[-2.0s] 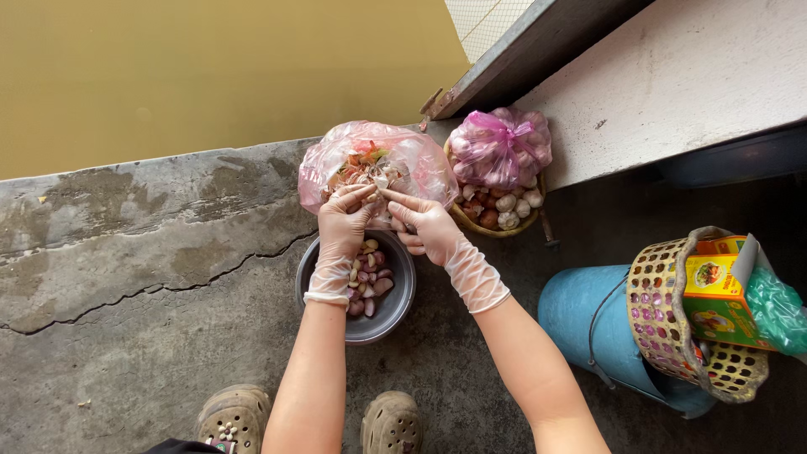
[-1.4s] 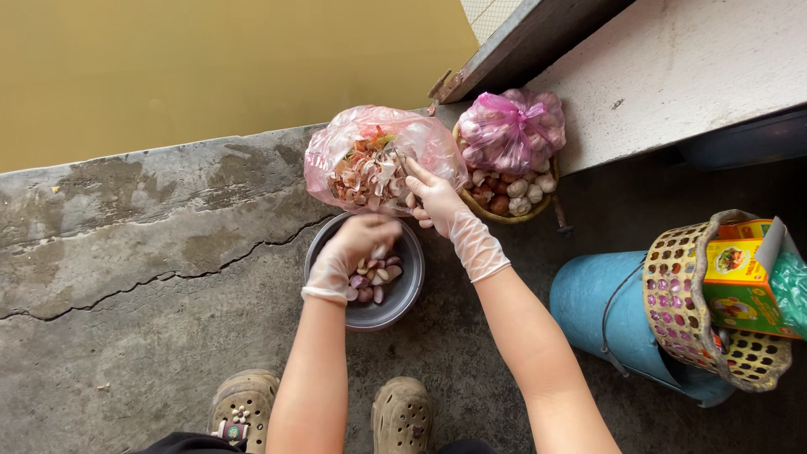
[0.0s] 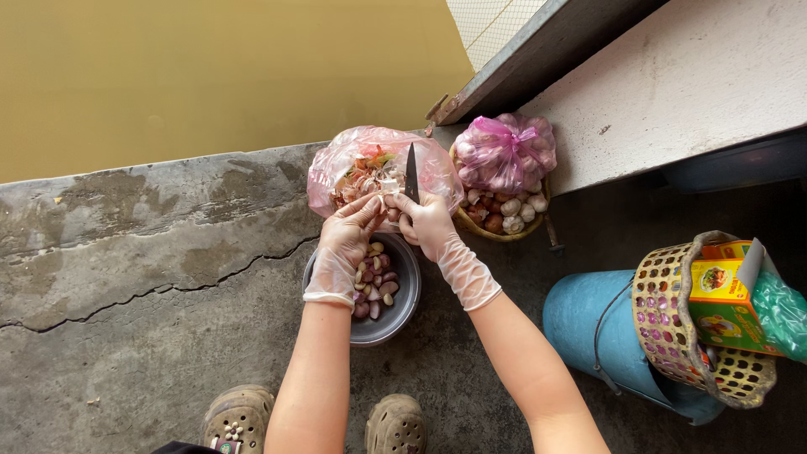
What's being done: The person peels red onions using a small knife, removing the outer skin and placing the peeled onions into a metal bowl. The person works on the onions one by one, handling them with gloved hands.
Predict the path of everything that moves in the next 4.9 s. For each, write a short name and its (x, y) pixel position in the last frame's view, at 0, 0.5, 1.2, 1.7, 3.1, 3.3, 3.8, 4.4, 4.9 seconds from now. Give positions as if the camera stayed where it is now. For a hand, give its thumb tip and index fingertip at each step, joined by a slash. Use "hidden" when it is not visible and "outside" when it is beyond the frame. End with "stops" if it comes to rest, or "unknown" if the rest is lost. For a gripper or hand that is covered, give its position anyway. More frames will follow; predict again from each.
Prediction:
small dark-bladed knife: (411, 180) (406, 180) (377, 215) (379, 209) (383, 192) (393, 184) (378, 196) (397, 180) (376, 195)
garlic clove with papery skin: (382, 199) (381, 194) (365, 204) (369, 209) (375, 197) (375, 195) (368, 193) stops
left hand: (371, 202)/(375, 195) (372, 196)/(380, 194) (365, 195)/(367, 200) (362, 196)/(369, 202) (366, 200)/(370, 190) (367, 202)/(370, 191) (361, 198)/(363, 188) stops
right hand: (394, 196)/(388, 207) (392, 195)/(383, 183) (385, 231)/(375, 199) (389, 223)/(378, 209) (388, 208)/(381, 191) (396, 194)/(389, 179) (384, 211)/(372, 193) (406, 195)/(396, 175) (382, 209)/(373, 190)

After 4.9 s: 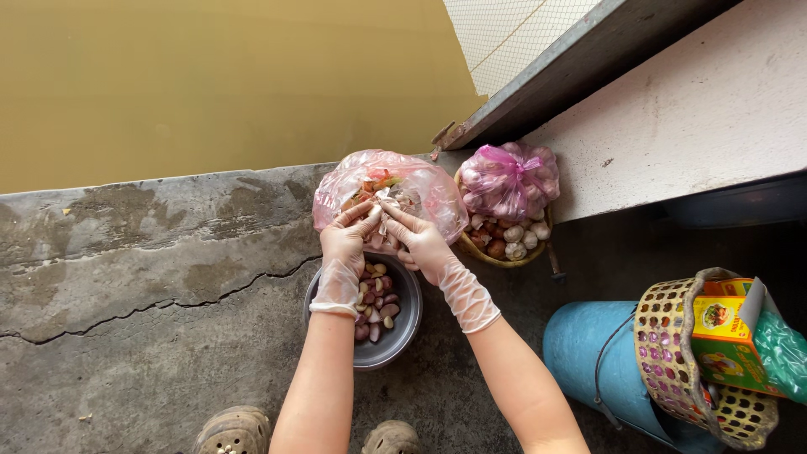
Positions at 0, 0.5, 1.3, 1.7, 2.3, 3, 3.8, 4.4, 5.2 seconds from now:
small dark-bladed knife: (385, 211) (391, 208) (385, 211) (388, 211) (388, 212) (410, 200) (418, 208) (384, 218) (411, 198)
white garlic clove: hidden hidden hidden hidden hidden hidden (379, 225) (369, 211) (382, 223)
left hand: (376, 212)/(371, 203) (376, 214)/(377, 203) (372, 211)/(374, 200) (370, 208)/(374, 199) (371, 210)/(378, 205) (364, 213)/(363, 206) (380, 223)/(386, 206) (359, 210)/(366, 207) (376, 224)/(381, 211)
right hand: (390, 225)/(381, 206) (402, 216)/(388, 204) (390, 229)/(381, 207) (398, 222)/(387, 202) (400, 224)/(386, 207) (412, 212)/(409, 192) (419, 217)/(408, 212) (388, 235)/(377, 207) (414, 210)/(409, 185)

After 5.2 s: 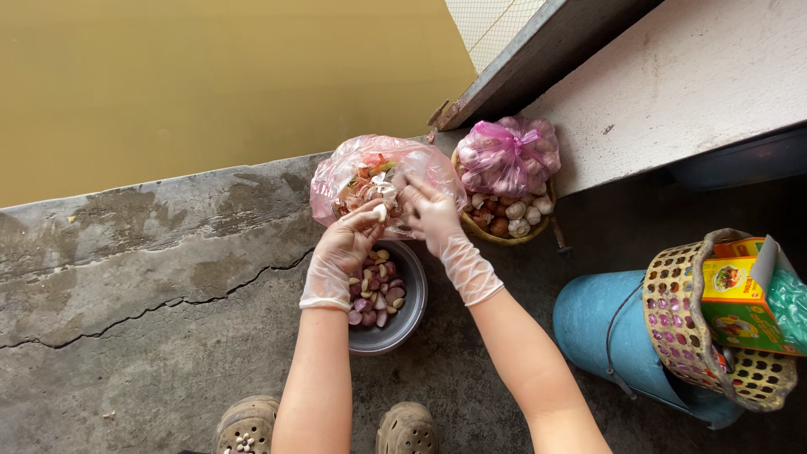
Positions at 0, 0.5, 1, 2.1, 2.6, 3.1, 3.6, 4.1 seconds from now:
small dark-bladed knife: (406, 185) (376, 206) (385, 209) (372, 203) (380, 197) (380, 197) (401, 188) (390, 196)
left hand: (373, 214)/(378, 200) (360, 207)/(361, 199) (365, 209)/(371, 199) (357, 206)/(357, 200) (363, 210)/(365, 201) (367, 210)/(372, 201) (358, 208)/(365, 202) (359, 208)/(367, 201)
right hand: (410, 196)/(404, 172) (379, 221)/(370, 199) (394, 217)/(380, 205) (378, 220)/(372, 196) (387, 210)/(381, 196) (386, 211)/(381, 195) (397, 208)/(400, 178) (391, 210)/(385, 189)

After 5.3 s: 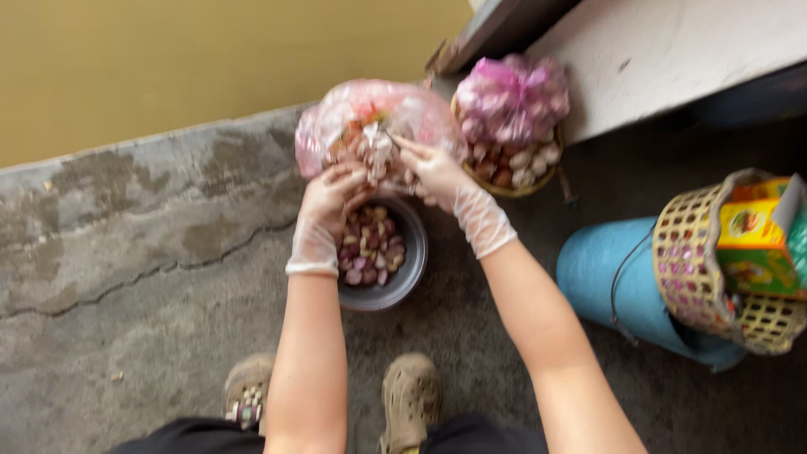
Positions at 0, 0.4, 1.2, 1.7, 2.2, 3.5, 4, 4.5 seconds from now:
small dark-bladed knife: (393, 140) (427, 120) hidden hidden (444, 142) (403, 136) (373, 158) (371, 152)
white garlic clove: (363, 177) (384, 212) hidden hidden hidden hidden hidden hidden
pinkish-white garlic clove: hidden hidden hidden (482, 151) (419, 162) (385, 160) (364, 160) (365, 157)
left hand: (360, 172)/(361, 166) (388, 206)/(389, 198) (343, 164)/(350, 158) (346, 163)/(355, 156) (421, 168)/(421, 147) (382, 159)/(387, 154) (362, 152)/(361, 150) (364, 153)/(362, 153)
right hand: (402, 155)/(392, 138) (425, 137)/(416, 145) (481, 162)/(481, 142) (479, 149)/(485, 144) (430, 156)/(426, 171) (394, 152)/(386, 157) (381, 173)/(375, 146) (379, 170)/(372, 149)

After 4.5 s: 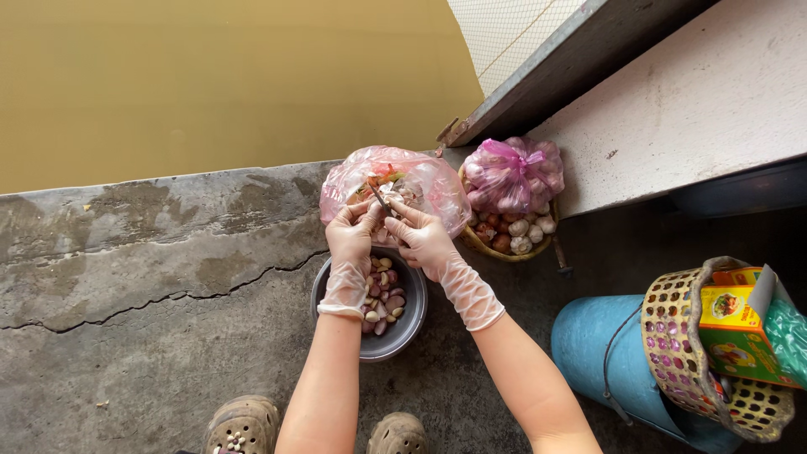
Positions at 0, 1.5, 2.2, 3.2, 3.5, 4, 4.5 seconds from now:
small dark-bladed knife: (383, 204) (401, 202) (402, 203) (409, 189) (423, 193) (424, 194) (377, 217)
pinkish-white garlic clove: (376, 208) (375, 205) (392, 204) (387, 210) (389, 212) (391, 217) (368, 213)
left hand: (375, 204)/(373, 204) (373, 203)/(372, 198) (393, 207)/(393, 196) (380, 211)/(381, 201) (374, 214)/(378, 200) (383, 215)/(390, 211) (367, 202)/(372, 207)
right hand: (389, 221)/(384, 201) (408, 216)/(402, 206) (415, 215)/(403, 208) (393, 212)/(393, 215) (406, 213)/(399, 216) (400, 216)/(398, 211) (386, 237)/(379, 210)

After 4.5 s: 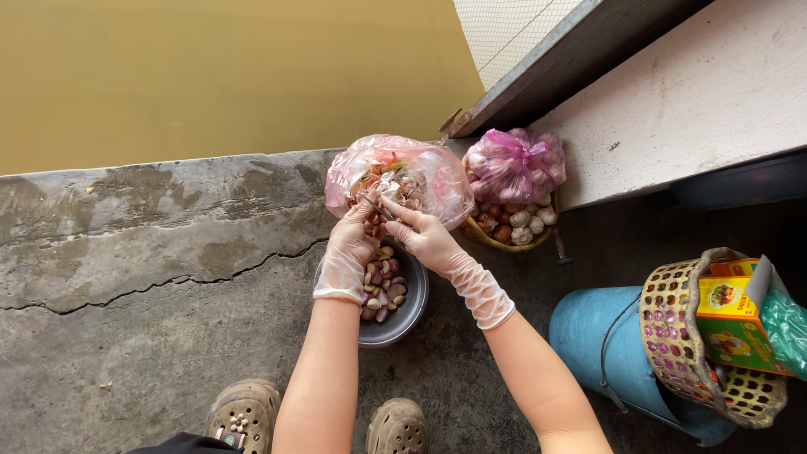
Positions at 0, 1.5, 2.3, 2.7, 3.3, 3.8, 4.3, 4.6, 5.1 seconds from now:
small dark-bladed knife: (380, 207) (402, 195) (405, 189) (391, 199) (418, 186) (391, 200) (415, 185) (420, 192) (386, 208)
pinkish-white garlic clove: (369, 204) (384, 196) (380, 199) (383, 198) (391, 201) (387, 205) (379, 270) hidden hidden
small unpeeled garlic clove: hidden hidden hidden hidden hidden hidden hidden (377, 225) (370, 206)
left hand: (369, 193)/(374, 198) (383, 194)/(392, 195) (377, 198)/(375, 199) (381, 199)/(380, 199) (392, 206)/(392, 197) (388, 206)/(386, 196) (394, 259)/(393, 248) (383, 212)/(390, 205) (367, 198)/(375, 204)
right hand: (389, 227)/(381, 200) (414, 205)/(399, 198) (409, 201)/(401, 186) (401, 211)/(388, 197) (420, 197)/(412, 181) (400, 214)/(391, 195) (421, 195)/(415, 188) (419, 207)/(413, 188) (398, 225)/(386, 198)

